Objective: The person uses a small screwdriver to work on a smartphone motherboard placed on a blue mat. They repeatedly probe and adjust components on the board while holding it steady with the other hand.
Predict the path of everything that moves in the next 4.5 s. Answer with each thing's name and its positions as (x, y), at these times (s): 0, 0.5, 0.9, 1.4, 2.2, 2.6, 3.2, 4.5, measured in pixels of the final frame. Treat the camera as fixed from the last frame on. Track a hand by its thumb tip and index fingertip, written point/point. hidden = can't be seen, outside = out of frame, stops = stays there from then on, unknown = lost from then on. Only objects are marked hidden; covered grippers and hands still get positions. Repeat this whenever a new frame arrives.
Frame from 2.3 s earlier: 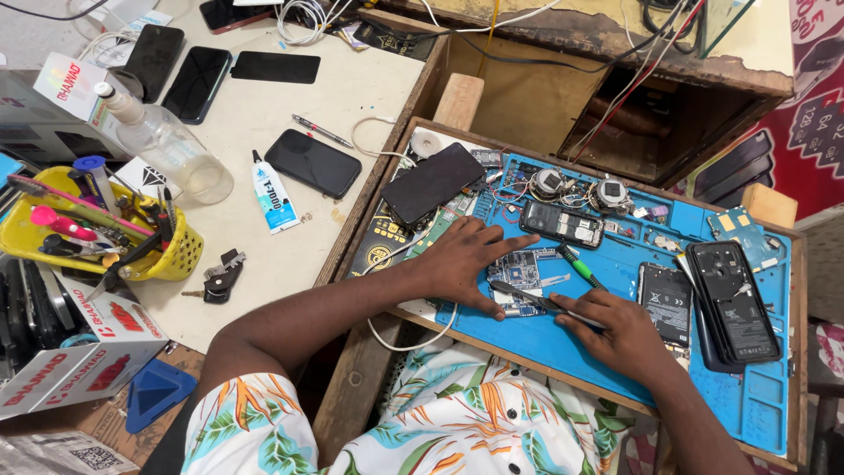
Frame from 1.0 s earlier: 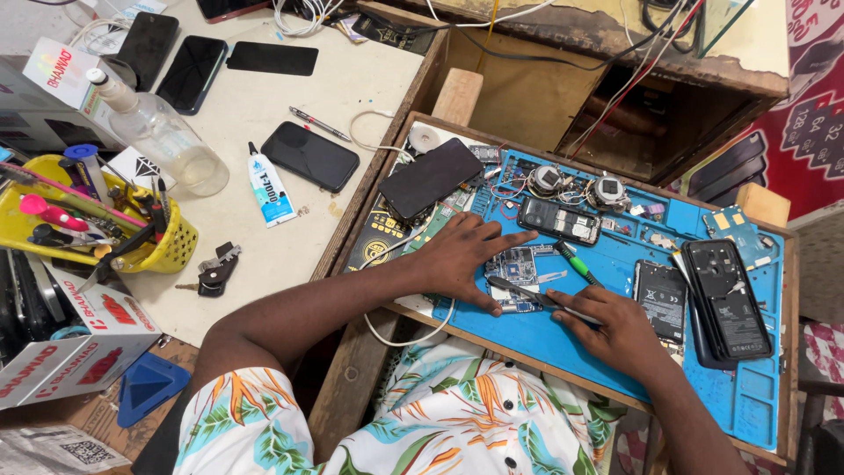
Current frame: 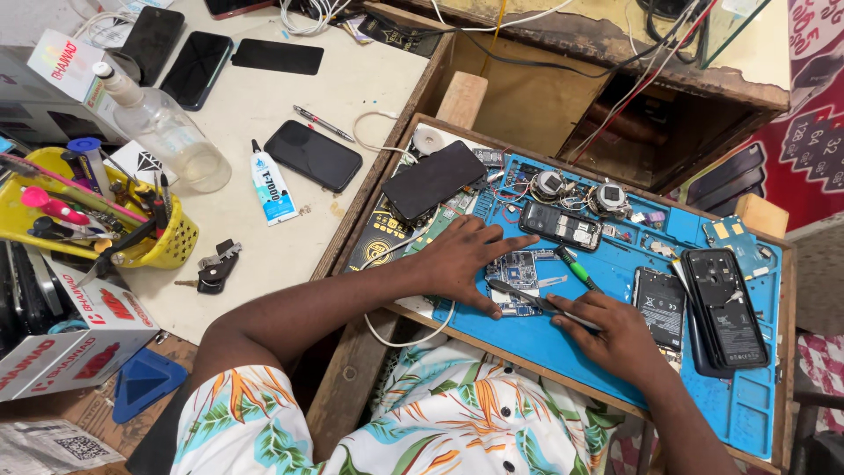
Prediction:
gray-handled small brush tool: (543, 305) (545, 304) (544, 303) (545, 304) (544, 307) (768, 280) hidden (593, 257)
right hand: (558, 324)/(550, 301) (558, 325)/(549, 302) (558, 323)/(549, 300) (559, 324)/(552, 300) (559, 325)/(549, 300) (673, 309)/(654, 316) outside (613, 265)/(609, 240)

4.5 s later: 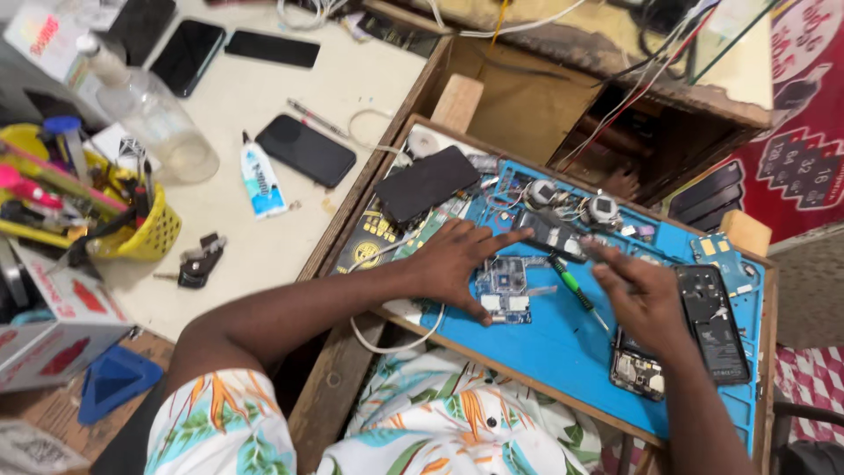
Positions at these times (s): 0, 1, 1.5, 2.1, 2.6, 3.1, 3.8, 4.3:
gray-handled small brush tool: (580, 259) (549, 295) (540, 289) (531, 286) (539, 287) (554, 285) (559, 289) (570, 308)
right hand: (600, 266)/(597, 242) (578, 309)/(557, 293) (585, 311)/(562, 293) (570, 311)/(549, 291) (569, 309)/(545, 286) (587, 306)/(565, 286) (587, 306)/(570, 290) (589, 315)/(579, 297)

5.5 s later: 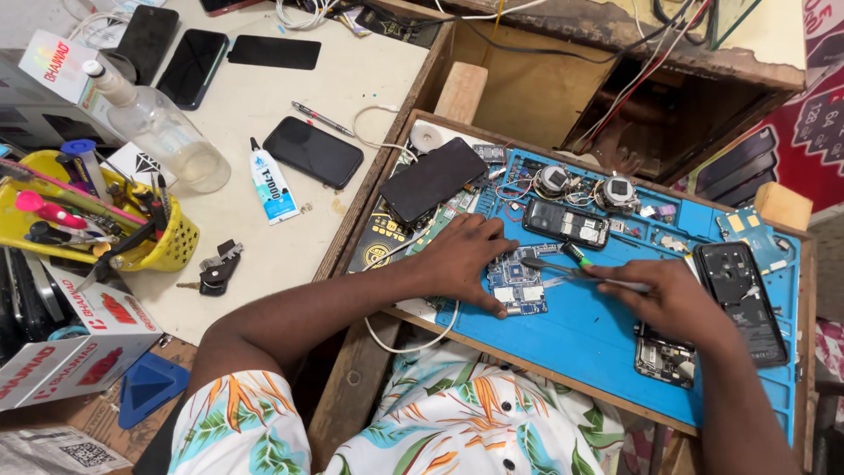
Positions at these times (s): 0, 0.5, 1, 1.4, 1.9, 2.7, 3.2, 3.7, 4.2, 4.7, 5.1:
gray-handled small brush tool: (583, 274) (576, 306) (581, 278) (567, 283) (578, 298) (580, 271) (596, 256) (595, 255) (589, 258) (579, 261) (576, 265)
left hand: (501, 320)/(511, 246) (501, 319)/(512, 244) (500, 318)/(511, 245) (501, 319)/(512, 245) (503, 318)/(513, 244) (504, 321)/(514, 249) (506, 312)/(511, 240) (509, 321)/(497, 254) stops
right hand: (607, 297)/(592, 279) (596, 320)/(578, 302) (595, 301)/(578, 281) (603, 308)/(583, 290) (600, 308)/(581, 291) (608, 294)/(592, 282) (624, 280)/(598, 251) (623, 280)/(597, 254) (620, 283)/(598, 263) (624, 286)/(603, 267) (614, 290)/(590, 264)

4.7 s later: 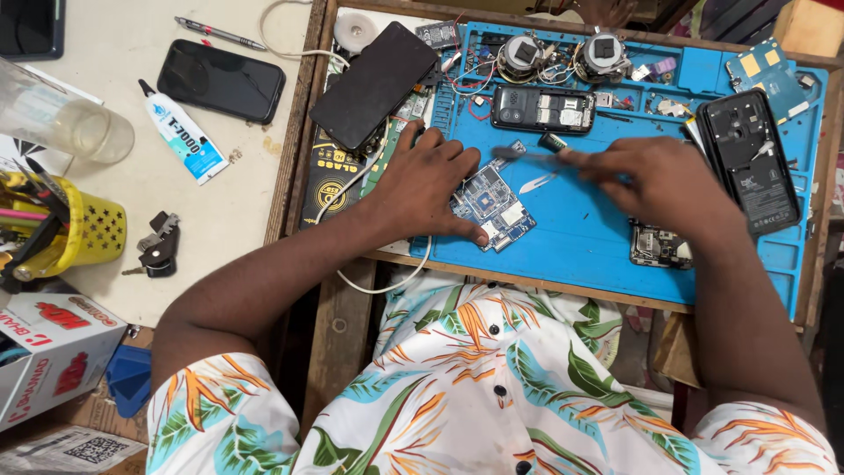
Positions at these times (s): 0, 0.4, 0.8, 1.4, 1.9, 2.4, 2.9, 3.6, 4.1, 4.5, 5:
blue smartphone motherboard: (492, 206) (492, 205) (498, 210) (500, 217) (503, 220) (501, 218) (498, 219) stops
gray-handled small brush tool: (561, 161) (557, 167) (587, 163) (555, 182) (569, 191) (555, 209) (543, 228) (555, 206) (543, 190) (531, 208) (555, 196)
right hand: (614, 184)/(589, 166) (602, 190)/(573, 165) (605, 184)/(584, 164) (588, 200)/(572, 179) (586, 211)/(565, 194) (592, 218)/(563, 205) (592, 233)/(561, 216) (590, 214)/(553, 192) (589, 206)/(547, 184) (575, 217)/(531, 199) (593, 217)/(556, 196)

